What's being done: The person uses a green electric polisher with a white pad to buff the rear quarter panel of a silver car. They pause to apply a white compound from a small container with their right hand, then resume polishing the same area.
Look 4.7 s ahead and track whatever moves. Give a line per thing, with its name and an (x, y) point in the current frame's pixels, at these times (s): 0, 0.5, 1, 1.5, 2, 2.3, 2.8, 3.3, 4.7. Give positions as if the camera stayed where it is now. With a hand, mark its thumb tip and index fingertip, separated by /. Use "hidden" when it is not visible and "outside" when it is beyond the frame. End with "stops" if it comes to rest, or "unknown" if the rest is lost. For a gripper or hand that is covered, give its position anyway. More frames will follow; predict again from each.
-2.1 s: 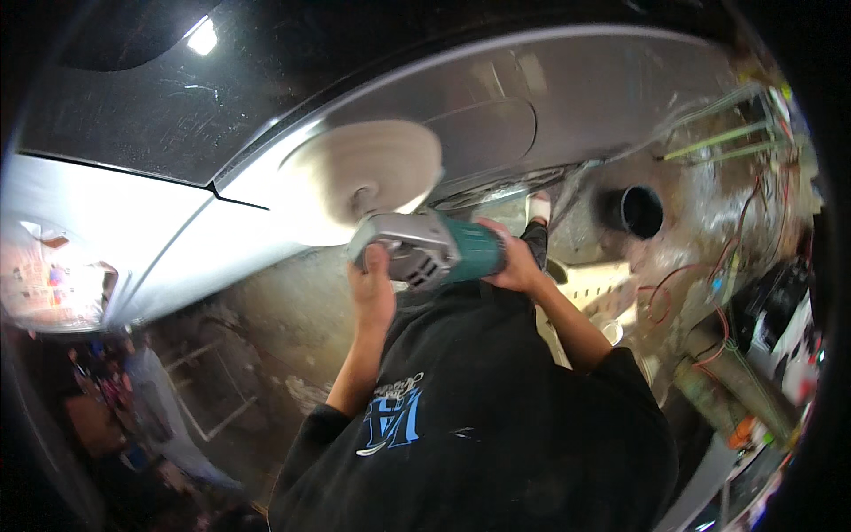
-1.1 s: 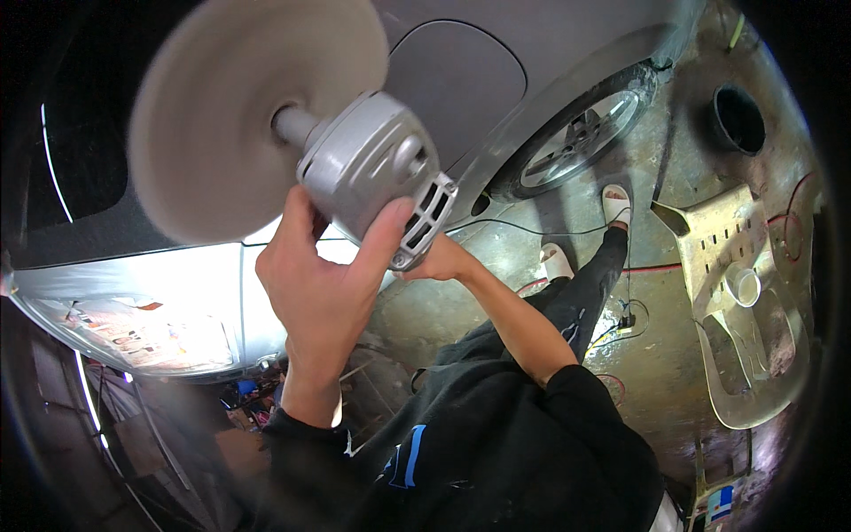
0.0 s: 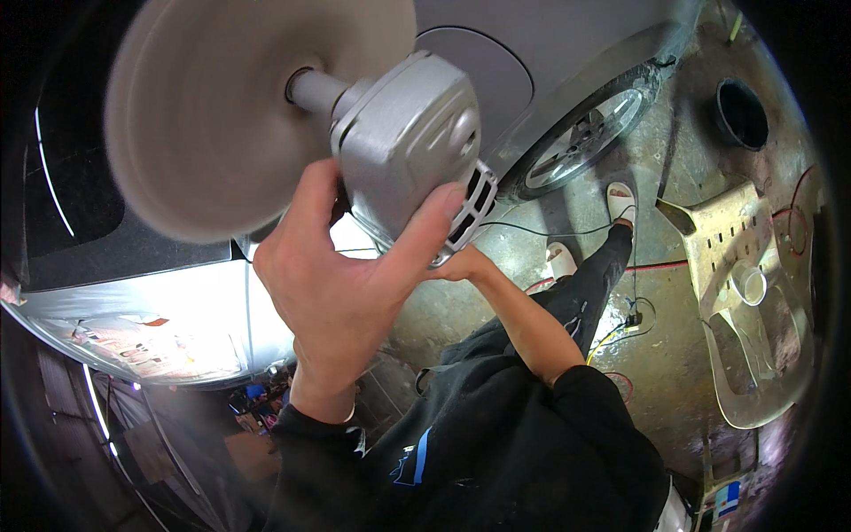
green electric polisher with white pad: (388, 140) (335, 286) (421, 184) (382, 219) (375, 276) (499, 133) (424, 215) (396, 249) (431, 228)
left hand: (435, 199)/(369, 175) (346, 311)/(326, 295) (425, 221)/(409, 195) (377, 257)/(373, 232) (362, 307)/(356, 283) (515, 163)/(479, 144) (428, 237)/(412, 219) (387, 274)/(376, 250) (477, 305)/(405, 239)
right hand: (407, 282)/(392, 233) (426, 321)/(404, 264) (536, 246)/(532, 175) (504, 266)/(496, 199) (498, 287)/(480, 233) (569, 249)/(577, 186) (517, 281)/(519, 219) (465, 310)/(475, 245) (487, 320)/(494, 252)

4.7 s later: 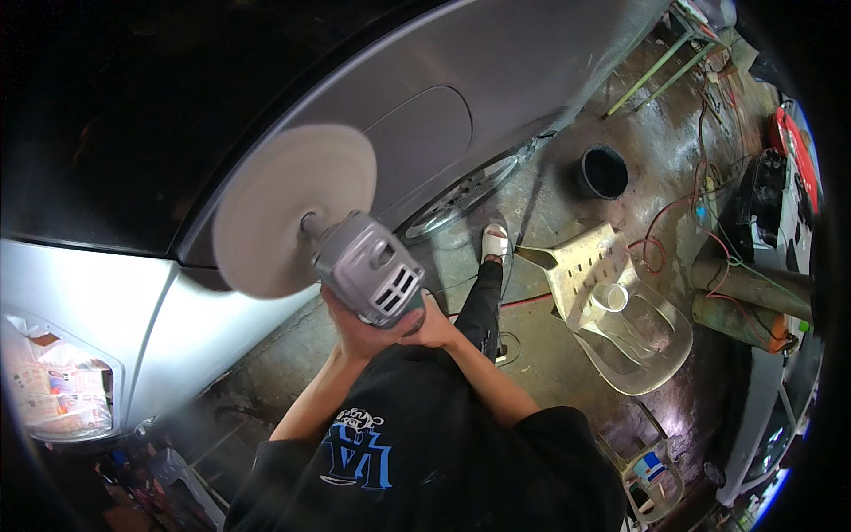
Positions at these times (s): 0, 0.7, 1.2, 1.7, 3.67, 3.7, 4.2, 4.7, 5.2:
green electric polisher with white pad: (352, 255) (499, 156) (291, 293) (499, 82) (332, 273) (347, 259) (466, 164) (383, 274) (384, 260)
left hand: (418, 313)/(344, 258) (526, 232)/(476, 150) (365, 321)/(316, 275) (566, 167)/(514, 86) (391, 313)/(346, 272) (405, 304)/(360, 258) (498, 187)/(437, 177) (336, 320)/(340, 280) (327, 314)/(341, 262)
right hand: (396, 343)/(396, 283) (445, 298)/(446, 256) (384, 330)/(372, 272) (477, 230)/(491, 178) (397, 320)/(393, 264) (406, 315)/(404, 258) (499, 253)/(498, 193) (497, 242)/(445, 201) (515, 246)/(460, 182)

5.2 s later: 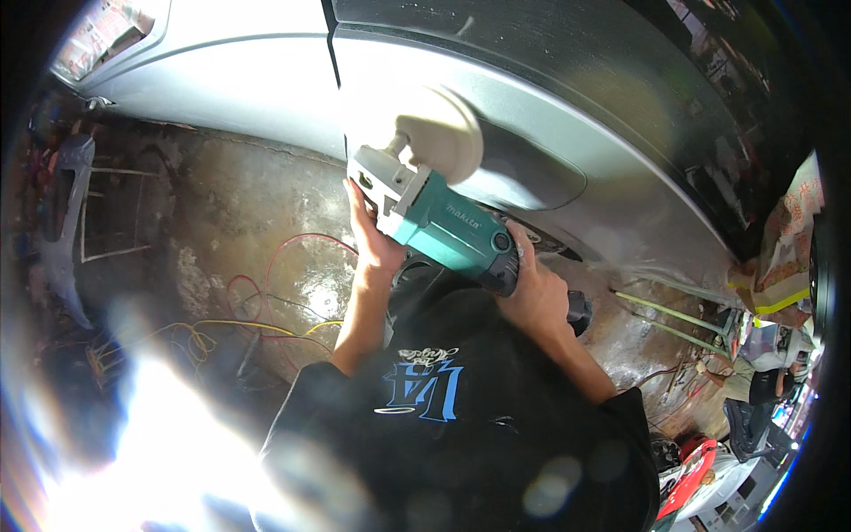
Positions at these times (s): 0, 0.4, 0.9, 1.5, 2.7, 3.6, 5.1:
green electric polisher with white pad: (419, 199) (422, 198) (432, 209) (434, 209) (413, 208) (426, 210) (406, 184)
left hand: (344, 183)/(389, 165) (348, 182)/(396, 164) (370, 197)/(416, 182) (370, 199)/(416, 180) (357, 198)/(398, 179) (366, 202)/(409, 182) (315, 175)/(373, 150)
right hand: (492, 289)/(515, 222) (497, 300)/(527, 224) (501, 332)/(527, 236) (516, 339)/(536, 237) (496, 312)/(505, 227) (498, 324)/(521, 236) (511, 333)/(529, 226)

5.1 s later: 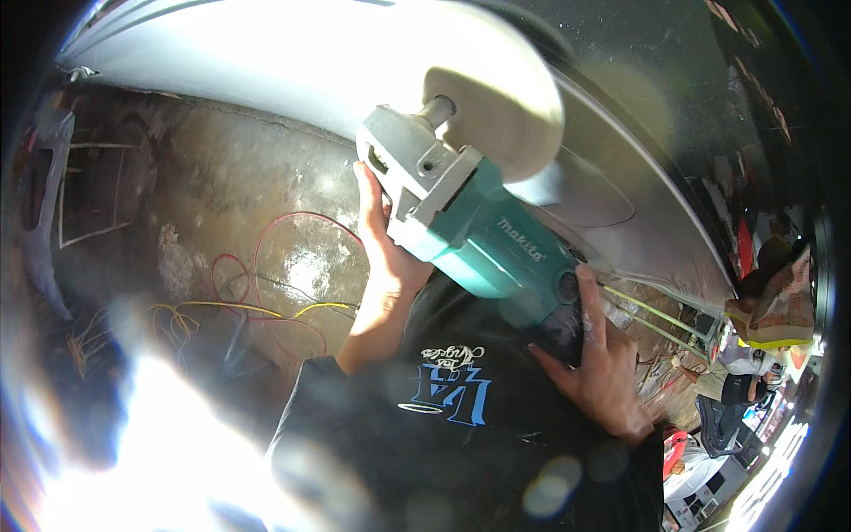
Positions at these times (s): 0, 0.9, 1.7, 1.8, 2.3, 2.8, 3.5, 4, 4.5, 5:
green electric polisher with white pad: (459, 197) (476, 223) (482, 203) (469, 210) (473, 210) (469, 209) (479, 201) (542, 238) (420, 184) (575, 254)
left hand: (351, 172)/(415, 148) (399, 194)/(445, 175) (373, 175)/(436, 155) (382, 187)/(436, 169) (382, 189)/(431, 167) (385, 188)/(436, 169) (400, 184)/(439, 167) (527, 230)/(539, 229) (344, 164)/(372, 145) (602, 274)/(588, 248)
right hand: (542, 350)/(584, 264) (547, 361)/(582, 277) (547, 361)/(598, 276) (543, 353)/(582, 269) (543, 347)/(581, 262) (541, 345)/(577, 259) (546, 307)/(578, 246) (547, 309)/(584, 277) (490, 260)/(509, 208) (537, 296)/(574, 271)

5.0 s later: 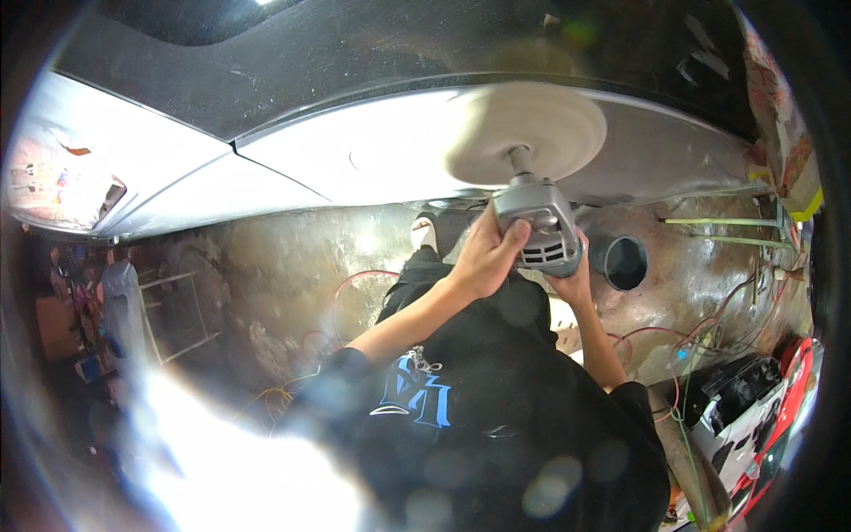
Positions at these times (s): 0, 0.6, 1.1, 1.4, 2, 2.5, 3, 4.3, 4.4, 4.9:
green electric polisher with white pad: (532, 210) (325, 236) (321, 250) (376, 289) (459, 328) (470, 334) (469, 334) (404, 280) (407, 277) (449, 259)
left hand: (521, 221)/(521, 199) (289, 253)/(303, 232) (277, 272)/(321, 252) (347, 287)/(383, 275) (444, 334)/(442, 325) (461, 339)/(454, 330) (461, 339)/(454, 332) (389, 272)/(402, 279) (391, 266)/(407, 271) (432, 245)/(449, 262)
right hand: (535, 269)/(565, 224) (390, 280)/(392, 230) (321, 328)/(345, 284) (410, 340)/(434, 320) (541, 377)/(556, 371) (526, 369)/(546, 362) (527, 373)/(548, 361) (550, 367)/(567, 369) (555, 365)/(573, 370) (557, 370)/(574, 380)

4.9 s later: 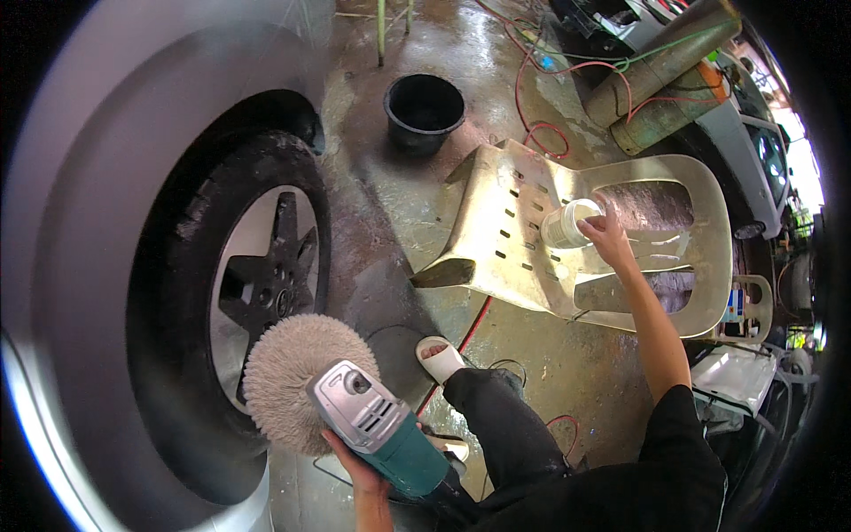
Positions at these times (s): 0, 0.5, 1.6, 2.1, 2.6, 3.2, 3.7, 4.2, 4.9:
green electric polisher with white pad: (356, 406) (363, 383) (336, 405) (344, 384) (332, 379) (329, 386) (327, 392) (321, 392) (324, 385)
left hand: (321, 435)/(363, 405) (324, 398)/(375, 373) (311, 427)/(336, 394) (324, 409)/(348, 383) (325, 412)/(333, 373) unknown
right hand: (581, 223)/(596, 195) (580, 216)/(605, 181) (579, 206)/(607, 168) (483, 162)/(487, 115) (54, 136)/(94, 39) (122, 73)/(161, 5) unknown

